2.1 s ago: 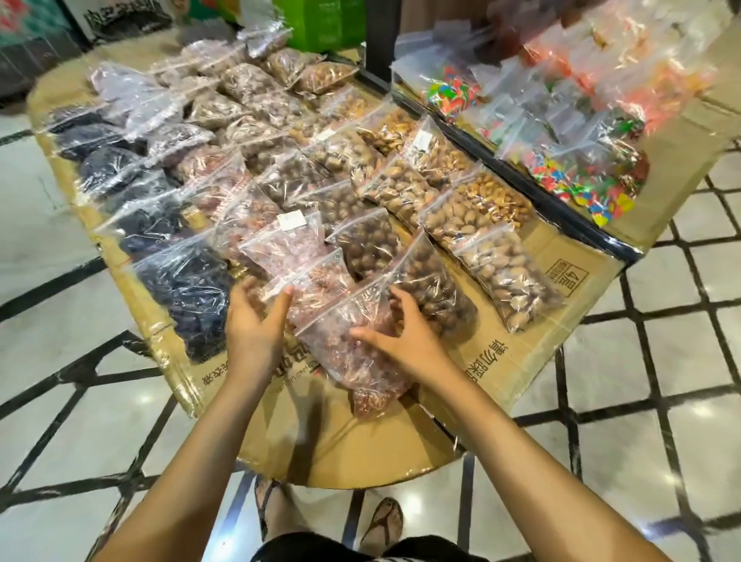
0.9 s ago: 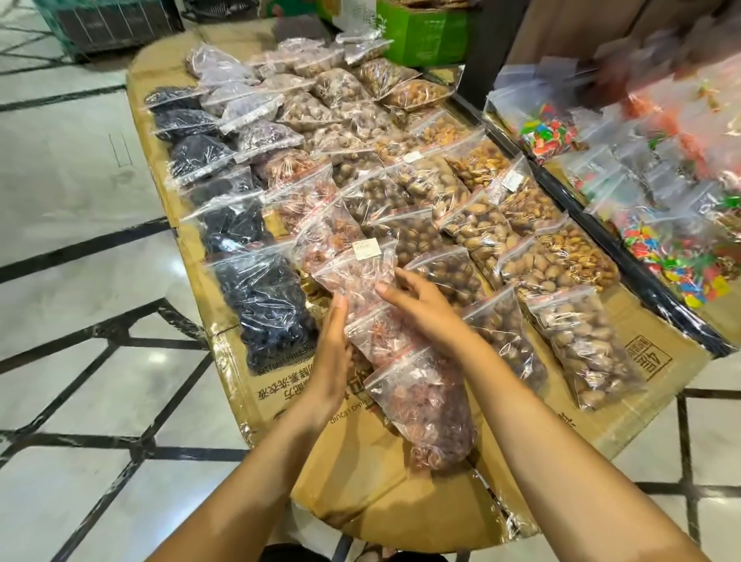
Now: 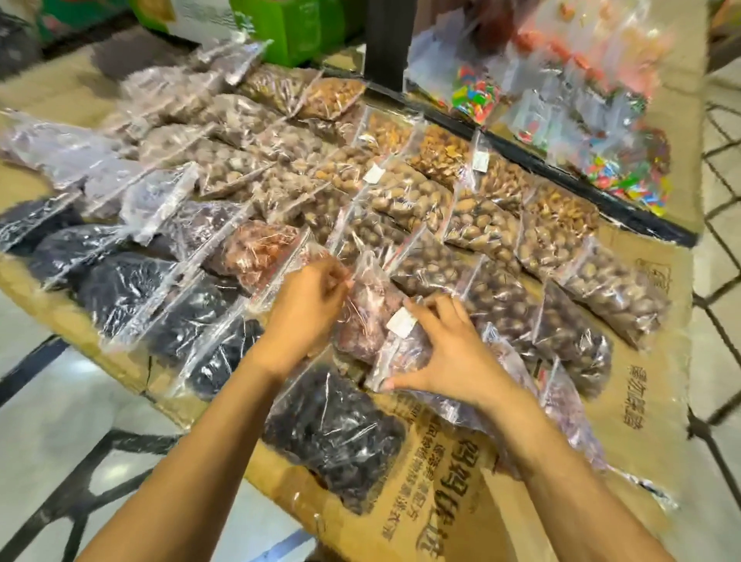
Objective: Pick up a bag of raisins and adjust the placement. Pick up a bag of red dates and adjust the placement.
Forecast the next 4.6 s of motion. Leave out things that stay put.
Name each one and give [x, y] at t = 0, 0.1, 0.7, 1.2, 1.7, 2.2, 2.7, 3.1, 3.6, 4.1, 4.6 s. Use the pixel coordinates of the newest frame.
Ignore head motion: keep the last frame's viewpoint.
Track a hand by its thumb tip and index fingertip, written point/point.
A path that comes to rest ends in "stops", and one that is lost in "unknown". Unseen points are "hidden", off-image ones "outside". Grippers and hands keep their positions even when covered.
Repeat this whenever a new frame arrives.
bag of pinkish dried fruit with white label: [411, 353] [405, 351] [408, 352] [427, 358] stops
bag of purple dried fruit: [41, 145] [41, 145] [41, 145] [41, 145] [41, 145] [66, 157] [40, 133] [49, 156] [49, 144] [40, 137] [40, 137]
bag of purple dried fruit: [113, 185] [113, 185] [113, 185] [113, 185] [113, 185] [110, 182] [107, 178] [104, 175] [90, 168] [110, 179] [124, 184]
left hand: [348, 284]/[348, 285] [344, 286]/[342, 284] [292, 269]/[275, 261] [255, 277]/[256, 280] [27, 152]/[25, 139] [10, 163]/[50, 115] outside/[37, 111] outside/[56, 119] outside/[59, 110] [70, 162]/[133, 156] [51, 165]/[99, 164]
right hand: [382, 386]/[403, 295] [378, 390]/[402, 294] [381, 397]/[406, 295] [238, 286]/[303, 246] [82, 196]/[131, 163] [51, 147]/[99, 138] [22, 132]/[91, 128] [54, 178]/[95, 176] [59, 199]/[62, 214] [65, 192]/[69, 206] [108, 172]/[136, 186]

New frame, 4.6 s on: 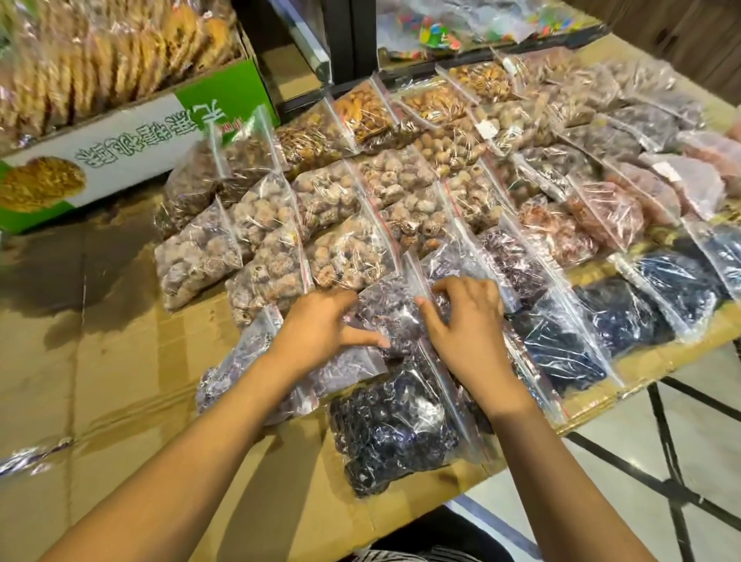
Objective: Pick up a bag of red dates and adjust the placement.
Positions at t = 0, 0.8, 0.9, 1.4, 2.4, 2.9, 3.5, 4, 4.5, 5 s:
bag of round beige dried fruit: [197, 256] [210, 247] [211, 250] [228, 232] [228, 225] [219, 220] [217, 229] [240, 219] [247, 208] [273, 207]
bag of round beige dried fruit: [264, 216] [264, 216] [264, 216] [264, 216] [264, 216] [264, 216] [264, 216] [264, 216] [304, 174] [324, 178]
bag of round beige dried fruit: [326, 193] [326, 193] [326, 193] [326, 193] [326, 193] [326, 193] [334, 173] [342, 150] [342, 139] [370, 152]
left hand: [389, 342]/[350, 323] [222, 281]/[176, 231] [207, 294]/[176, 227] [223, 269]/[195, 208] [237, 214]/[223, 173] [201, 199]/[194, 191] [214, 246]/[195, 198] [243, 244]/[217, 191] [253, 233]/[224, 179] [279, 231]/[251, 175]
right hand: [421, 296]/[434, 288] [283, 256]/[308, 255] [287, 253]/[304, 261] [306, 247]/[309, 259] [396, 231]/[391, 235] [352, 188]/[374, 189] [380, 153]/[375, 159] [311, 176]/[329, 197] [341, 150]/[335, 158] [364, 158]/[392, 167]

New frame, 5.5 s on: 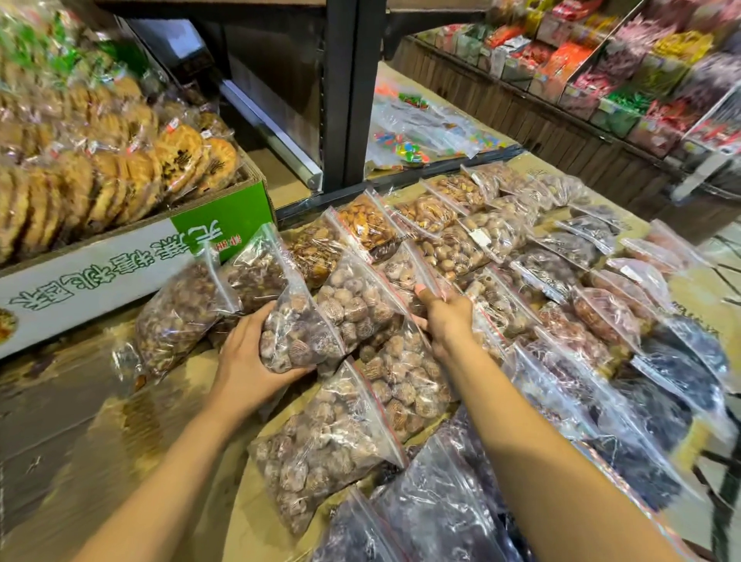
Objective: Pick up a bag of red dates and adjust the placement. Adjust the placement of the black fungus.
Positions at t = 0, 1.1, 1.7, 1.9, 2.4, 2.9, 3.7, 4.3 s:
bag of round beige dried fruit: [296, 334] [281, 351] [281, 351] [281, 351] hidden hidden hidden hidden
bag of black dried food: [674, 382] [674, 382] [674, 382] [674, 382] [674, 382] [674, 382] [684, 370] [711, 386]
left hand: [313, 366]/[277, 301] [336, 517]/[285, 431] outside outside outside outside/[737, 437] [721, 396]/[662, 332] outside/[680, 341]
right hand: [418, 289]/[422, 297] [448, 510]/[486, 456] outside outside outside outside [725, 389]/[674, 315] [729, 386]/[685, 328]

